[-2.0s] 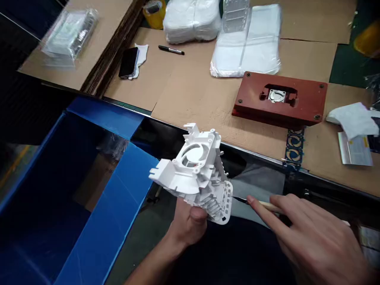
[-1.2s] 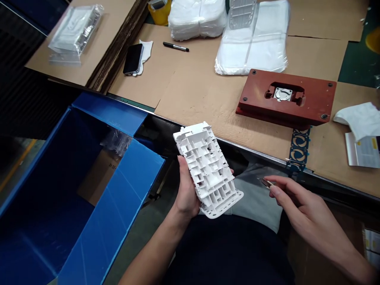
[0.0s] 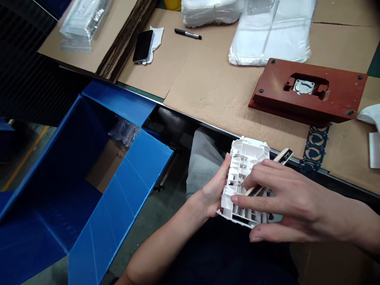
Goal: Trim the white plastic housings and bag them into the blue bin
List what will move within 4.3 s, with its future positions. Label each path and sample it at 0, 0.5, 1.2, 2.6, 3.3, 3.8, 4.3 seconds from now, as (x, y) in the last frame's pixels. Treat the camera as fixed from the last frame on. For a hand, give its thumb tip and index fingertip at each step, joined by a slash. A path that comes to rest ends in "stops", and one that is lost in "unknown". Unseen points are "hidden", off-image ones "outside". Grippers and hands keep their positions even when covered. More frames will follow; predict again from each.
white plastic housing: (242, 180) (240, 178) (210, 155) (202, 157) (201, 152) (230, 190) (231, 211)
cream-handled trimming knife: (267, 173) (270, 171) (271, 174) (261, 179) (267, 192) (309, 165) (300, 150)
left hand: (229, 155)/(264, 166) (227, 154)/(261, 165) (218, 155)/(205, 142) (214, 158)/(191, 141) (212, 155)/(190, 136) (213, 157)/(243, 166) (223, 167)/(263, 200)
right hand: (254, 235)/(235, 207) (256, 227)/(235, 204) (265, 177)/(263, 163) (246, 189)/(255, 166) (258, 192)/(255, 176) (285, 168)/(277, 149) (263, 184)/(250, 164)

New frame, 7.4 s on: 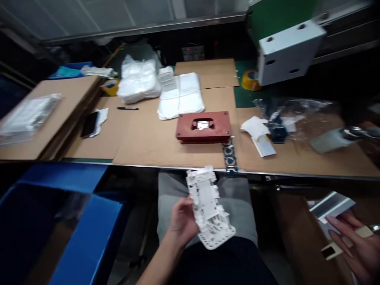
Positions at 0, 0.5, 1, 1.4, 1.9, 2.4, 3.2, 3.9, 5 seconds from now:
white plastic housing: (208, 206) (193, 215) (194, 231) (199, 236) (200, 247) (200, 249) (203, 250) (197, 249) (197, 257)
cream-handled trimming knife: (347, 241) (216, 219) (214, 212) (219, 237) (219, 248) (219, 253) (221, 254) (219, 235) (220, 250)
metal plate with yellow strips: (332, 211) (200, 204) (194, 219) (198, 229) (199, 238) (199, 241) (201, 242) (195, 245) (196, 251)
left hand: (194, 203)/(203, 194) (194, 212)/(195, 195) (182, 221)/(195, 204) (204, 255)/(194, 213) (207, 264)/(196, 220) (208, 266)/(196, 224) (211, 269)/(197, 226) (204, 267)/(192, 224) (205, 263)/(193, 228)
right hand: (319, 217)/(325, 210) (203, 217)/(206, 199) (198, 221)/(199, 205) (201, 237)/(203, 220) (204, 250)/(204, 229) (204, 251)/(204, 232) (206, 253)/(206, 234) (202, 236)/(201, 222) (202, 249)/(202, 231)

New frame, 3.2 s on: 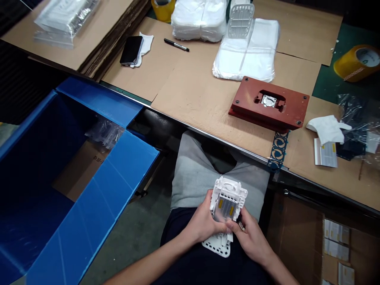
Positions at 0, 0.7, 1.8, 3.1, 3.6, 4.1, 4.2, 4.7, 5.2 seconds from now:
white plastic housing: (225, 215) (223, 213) (223, 219) (224, 215) (221, 216) (223, 213) (226, 208) (225, 192) (221, 187)
cream-handled trimming knife: (242, 226) (250, 213) (247, 223) (243, 225) (238, 226) (259, 211) (275, 196) (293, 174) (308, 196)
metal plate with yellow strips: (225, 209) (222, 210) (223, 215) (223, 210) (221, 211) (224, 204) (226, 199) (225, 182) (220, 179)
black square gasket: (275, 164) (275, 164) (275, 164) (275, 164) (275, 164) (275, 164) (275, 164) (277, 160) (281, 169)
left hand: (234, 233)/(223, 195) (231, 230)/(221, 192) (234, 228)/(224, 196) (233, 234)/(219, 188) (231, 231)/(220, 201) (233, 212)/(225, 190) (234, 206)/(225, 184) (234, 180)/(227, 169) (223, 171)/(219, 163)
right hand: (229, 219)/(227, 203) (234, 206)/(229, 193) (231, 216)/(227, 201) (227, 219)/(226, 205) (225, 221)/(225, 209) (242, 201)/(234, 195) (262, 185)/(253, 180) (287, 167)/(285, 159) (279, 182)/(284, 175)

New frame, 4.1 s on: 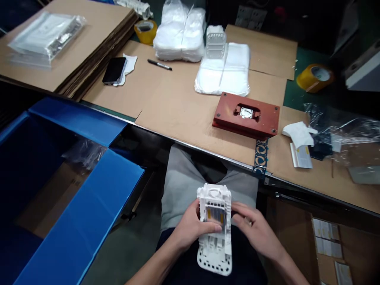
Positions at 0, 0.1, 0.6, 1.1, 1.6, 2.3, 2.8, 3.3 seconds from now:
white plastic housing: (214, 228) (217, 223) (214, 205) (209, 201) (210, 195) stops
cream-handled trimming knife: (249, 222) (262, 203) (277, 179) (290, 201) (248, 209) (246, 208) stops
metal plate with yellow strips: (215, 219) (216, 213) (214, 195) (208, 192) hidden hidden hidden hidden
black square gasket: (259, 169) (259, 169) (262, 166) (264, 176) (217, 198) (214, 195) stops
left hand: (223, 227)/(216, 202) (224, 219)/(215, 196) (221, 193)/(215, 181) (210, 184)/(207, 175) (212, 194)/(205, 197) stops
right hand: (232, 212)/(225, 207) (250, 193)/(241, 190) (272, 172)/(268, 165) (263, 189)/(268, 182) (228, 200)/(237, 200) (225, 198)/(234, 199) stops

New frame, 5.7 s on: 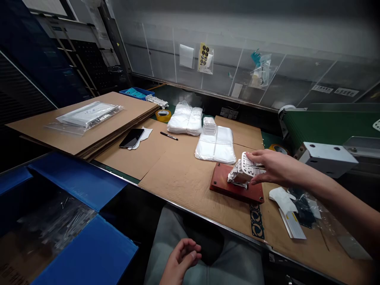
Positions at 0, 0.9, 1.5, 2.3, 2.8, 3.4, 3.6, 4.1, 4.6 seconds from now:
white plastic housing: (244, 170) hidden hidden outside outside outside outside outside outside
cream-handled trimming knife: hidden hidden (224, 157) (248, 271) outside outside outside outside outside
metal plate with yellow strips: hidden hidden hidden (194, 284) outside outside outside hidden hidden
black square gasket: hidden hidden hidden (185, 247) (213, 275) hidden hidden hidden hidden
clear plastic bag: hidden (209, 152) (210, 150) (243, 250) outside (255, 269) (248, 269) (228, 275) (212, 276)
right hand: (250, 184)/(245, 166) (203, 152)/(205, 151) (207, 145)/(209, 145) (229, 268)/outside (246, 264)/(243, 269) outside outside outside outside

